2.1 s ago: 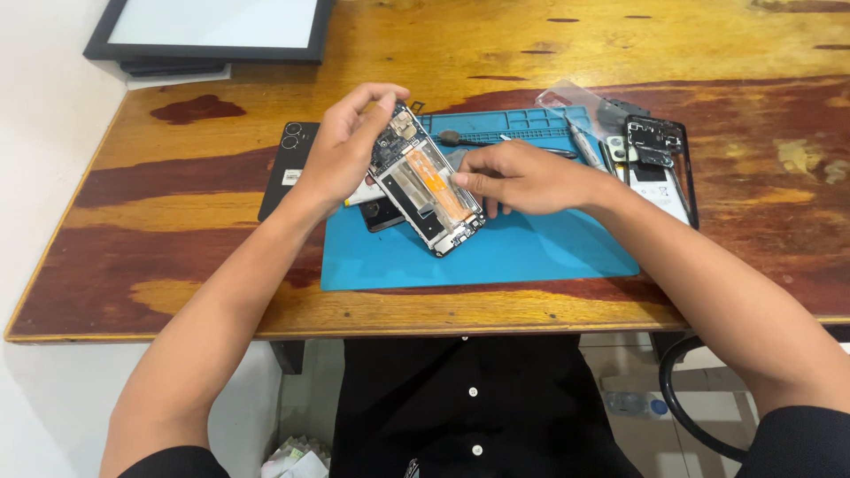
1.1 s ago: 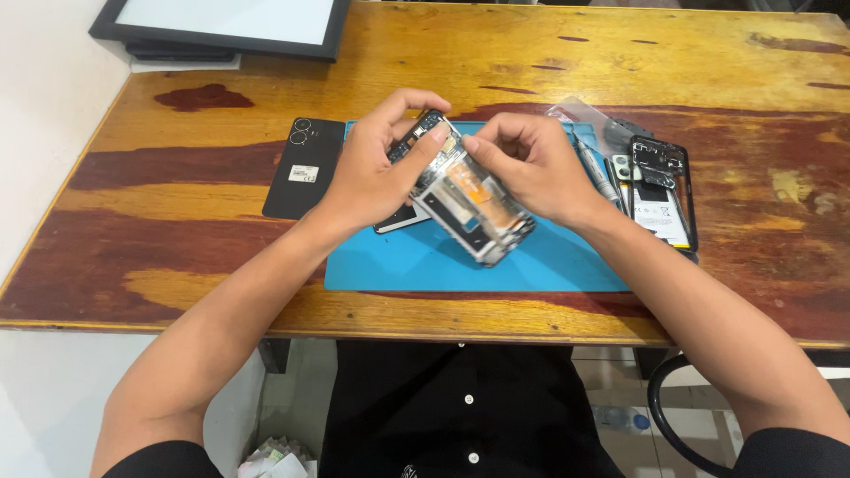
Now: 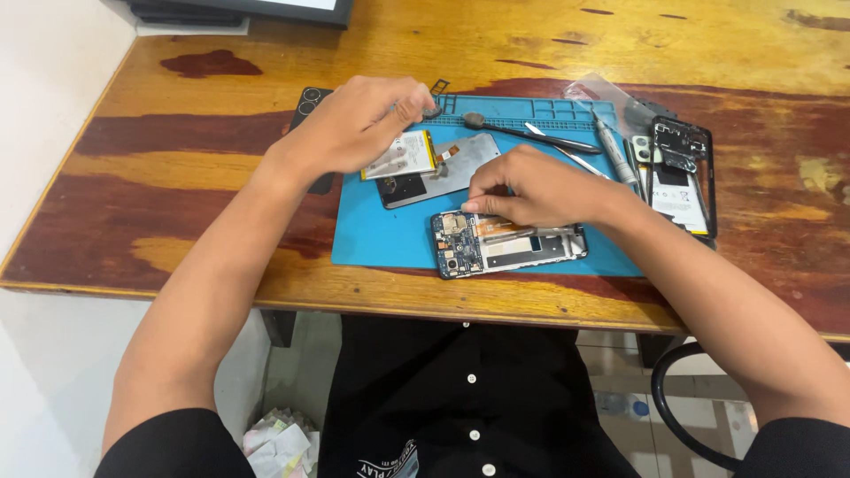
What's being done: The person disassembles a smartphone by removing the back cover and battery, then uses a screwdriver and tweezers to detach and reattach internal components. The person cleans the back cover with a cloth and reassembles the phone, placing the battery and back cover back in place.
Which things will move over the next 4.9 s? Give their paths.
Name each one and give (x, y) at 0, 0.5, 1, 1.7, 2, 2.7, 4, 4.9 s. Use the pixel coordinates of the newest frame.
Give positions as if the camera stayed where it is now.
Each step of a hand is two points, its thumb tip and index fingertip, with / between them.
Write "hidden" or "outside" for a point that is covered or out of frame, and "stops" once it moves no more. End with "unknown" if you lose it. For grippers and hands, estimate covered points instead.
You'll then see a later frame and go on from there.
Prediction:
smartphone chassis with circuit board: (509, 242) (508, 238) (508, 238) (507, 237) (511, 237) (505, 223) (435, 141) (447, 173)
thin metal blade tool: (567, 153) (567, 153) (567, 153) (567, 153) (567, 153) (595, 133) (516, 129) (564, 59)
silver-backed display panel: (440, 174) (440, 174) (440, 174) (461, 182) (501, 182) stops
white battery with yellow edges: (398, 155) (412, 155) (382, 150) stops
left hand: (427, 96)/(431, 106) (439, 147)/(431, 120) (426, 262)/(396, 201) (437, 283)/(430, 220) (456, 298)/(450, 217) (455, 246)/(476, 180) (359, 56)/(476, 82) (417, 70)/(496, 110)
right hand: (464, 213)/(475, 211) (484, 187)/(478, 181) (508, 179)/(517, 140) (501, 200)/(501, 150) (539, 134)/(553, 116) (593, 160)/(610, 145) (460, 145)/(458, 165) (500, 120)/(496, 105)

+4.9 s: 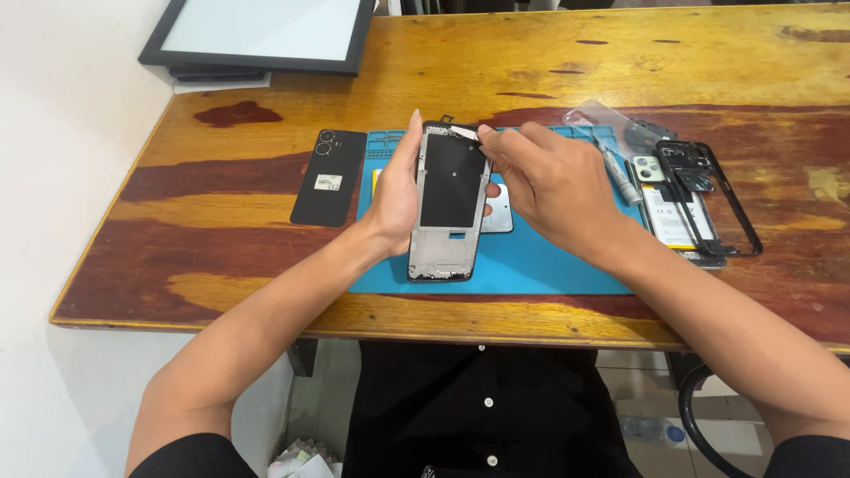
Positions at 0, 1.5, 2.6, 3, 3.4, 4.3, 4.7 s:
smartphone chassis with circuit board: (449, 202) (462, 218) (463, 204) (455, 205) (456, 204) (431, 191) (431, 189)
thin metal blade tool: (471, 135) (490, 194) hidden hidden hidden (481, 130) (479, 132)
left hand: (414, 112)/(489, 142) (445, 143)/(482, 136) (437, 125)/(498, 159) (429, 125)/(494, 159) (432, 125)/(495, 163) (406, 106)/(458, 137) (405, 106)/(455, 137)
right hand: (492, 152)/(486, 139) (504, 203)/(470, 197) (462, 284)/(429, 270) (462, 285)/(430, 270) (465, 290)/(426, 271) (509, 145)/(484, 123) (512, 152)/(483, 127)

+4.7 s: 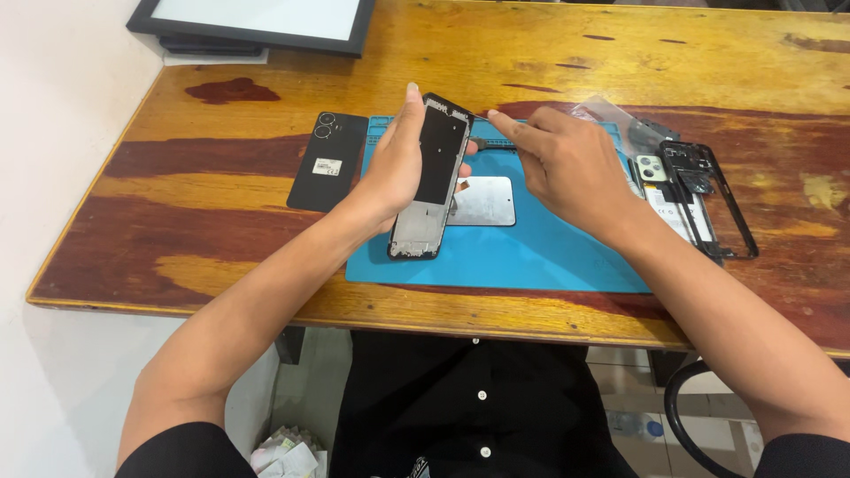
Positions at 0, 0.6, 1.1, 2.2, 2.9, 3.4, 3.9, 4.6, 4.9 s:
thin metal blade tool: (486, 118) (486, 116) (489, 117) hidden (480, 191) (469, 223) (464, 230) (457, 239) (514, 230)
left hand: (411, 88)/(460, 124) (411, 90)/(458, 121) (418, 93)/(451, 117) (416, 97)/(441, 120) (412, 98)/(439, 124) (403, 96)/(433, 117) (403, 95)/(436, 118) (406, 94)/(439, 118) (411, 97)/(444, 118)
right hand: (518, 141)/(490, 113) (518, 144)/(490, 111) (520, 155)/(493, 109) (510, 194)/(477, 146) (492, 212)/(463, 171) (487, 249)/(456, 206) (485, 286)/(449, 247) (480, 254)/(462, 233) (454, 245)/(496, 246)

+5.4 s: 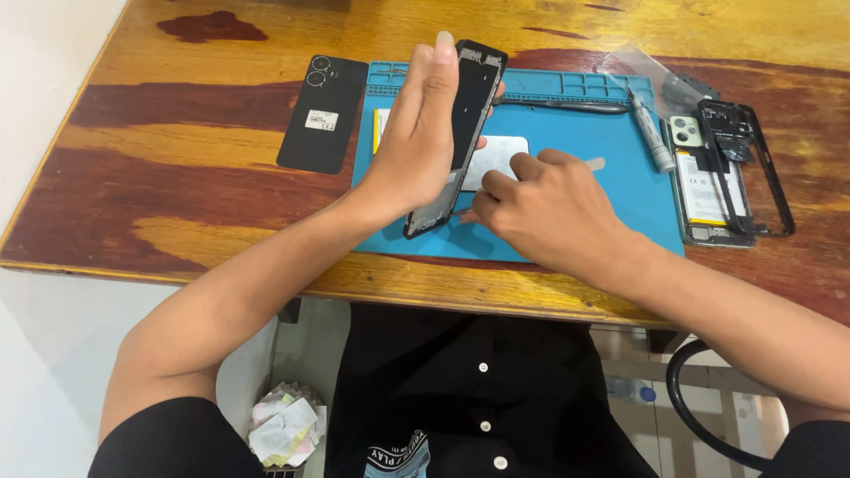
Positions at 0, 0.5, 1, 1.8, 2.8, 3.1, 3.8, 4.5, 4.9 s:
thin metal blade tool: (525, 189) (523, 186) (523, 187) (518, 188) (517, 196) (517, 196) (507, 201) (495, 207) (496, 200)
left hand: (441, 53)/(472, 83) (439, 54)/(473, 82) (442, 54)/(476, 82) (441, 53)/(477, 79) (427, 45)/(471, 66) (429, 57)/(476, 67) (428, 53)/(475, 65) (429, 42)/(475, 69) (432, 49)/(488, 72)
right hand: (474, 220)/(506, 207) (478, 222)/(507, 204) (475, 224)/(506, 205) (469, 225)/(503, 206) (459, 224)/(489, 213) (457, 227)/(486, 214) (449, 237)/(477, 220) (433, 238)/(459, 224) (438, 238)/(468, 218)

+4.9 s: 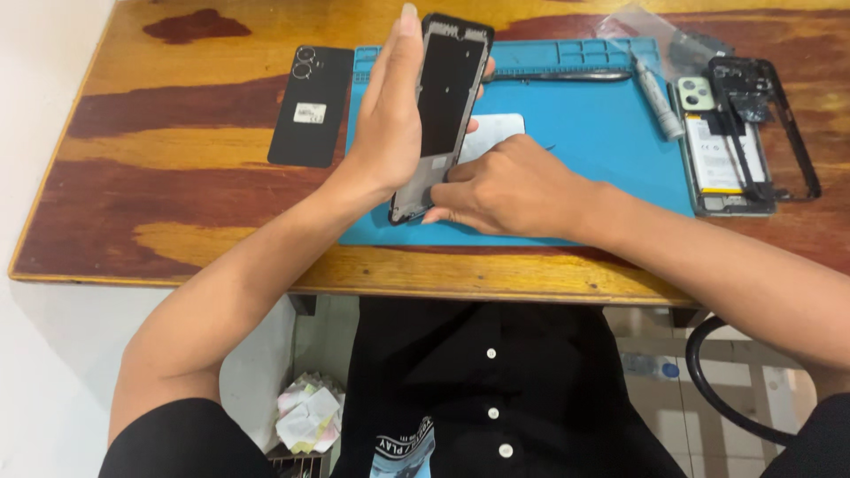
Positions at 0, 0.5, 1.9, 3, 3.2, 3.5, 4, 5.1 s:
thin metal blade tool: (489, 179) (481, 190) (506, 43) (614, 3) (587, 11) (604, 17) (585, 39) (571, 63)
left hand: (404, 22)/(471, 42) (404, 17)/(467, 34) (402, 12)/(473, 42) (415, 30)/(469, 42) (416, 35)/(455, 60) (410, 29)/(444, 61) (401, 28)/(439, 49) (396, 22)/(431, 11)
right hand: (430, 223)/(461, 200) (424, 227)/(446, 205) (555, 51)/(522, 40) (564, 32)/(530, 27) (547, 40)/(525, 34) (538, 51)/(511, 41) (499, 65)/(501, 66) (488, 94)/(486, 88)

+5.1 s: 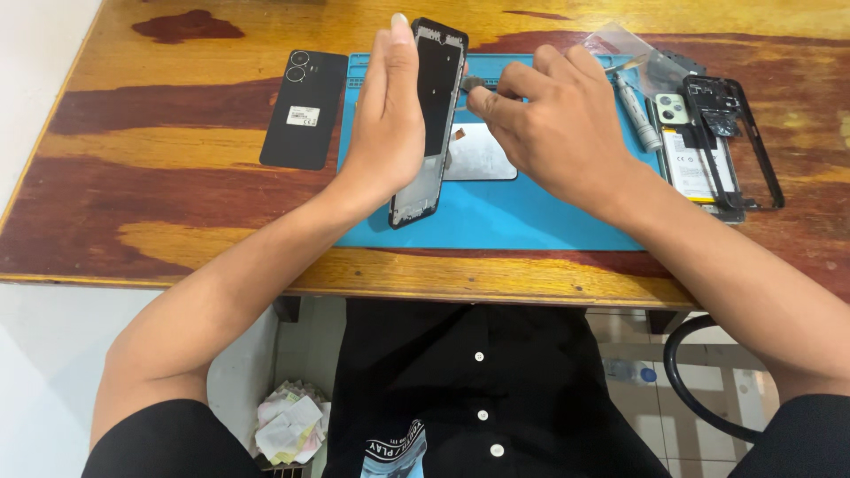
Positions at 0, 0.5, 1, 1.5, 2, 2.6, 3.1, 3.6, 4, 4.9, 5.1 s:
smartphone chassis with circuit board: (432, 123) (432, 122) (431, 120) (427, 119) (437, 127) (423, 116) (398, 91) (389, 95) (401, 97) (351, 54) (360, 57)
thin metal blade tool: (558, 82) (549, 102) (537, 126) (521, 156) (571, 84) hidden hidden hidden hidden (564, 89) (571, 97)
black cleaning brush: (489, 86) (489, 86) (489, 86) (489, 86) (489, 86) (546, 61) (525, 127) (513, 149) (498, 182) (547, 94) (549, 103)
left hand: (398, 37)/(429, 29) (396, 36)/(429, 56) (393, 35)/(425, 56) (392, 40)/(414, 17) (408, 21)/(473, 77) (372, 9)/(457, 48) outside/(429, 12) outside/(425, 13) outside/(440, 19) outside outside
right hand: (481, 108)/(478, 102) (482, 123)/(475, 115) (472, 154)/(461, 140) (482, 192)/(470, 182) (561, 105)/(571, 77) (571, 56)/(582, 85) (573, 113)/(562, 132) (519, 153)/(524, 170) (509, 184)/(531, 192) (551, 108)/(566, 90) (544, 121)/(574, 96)

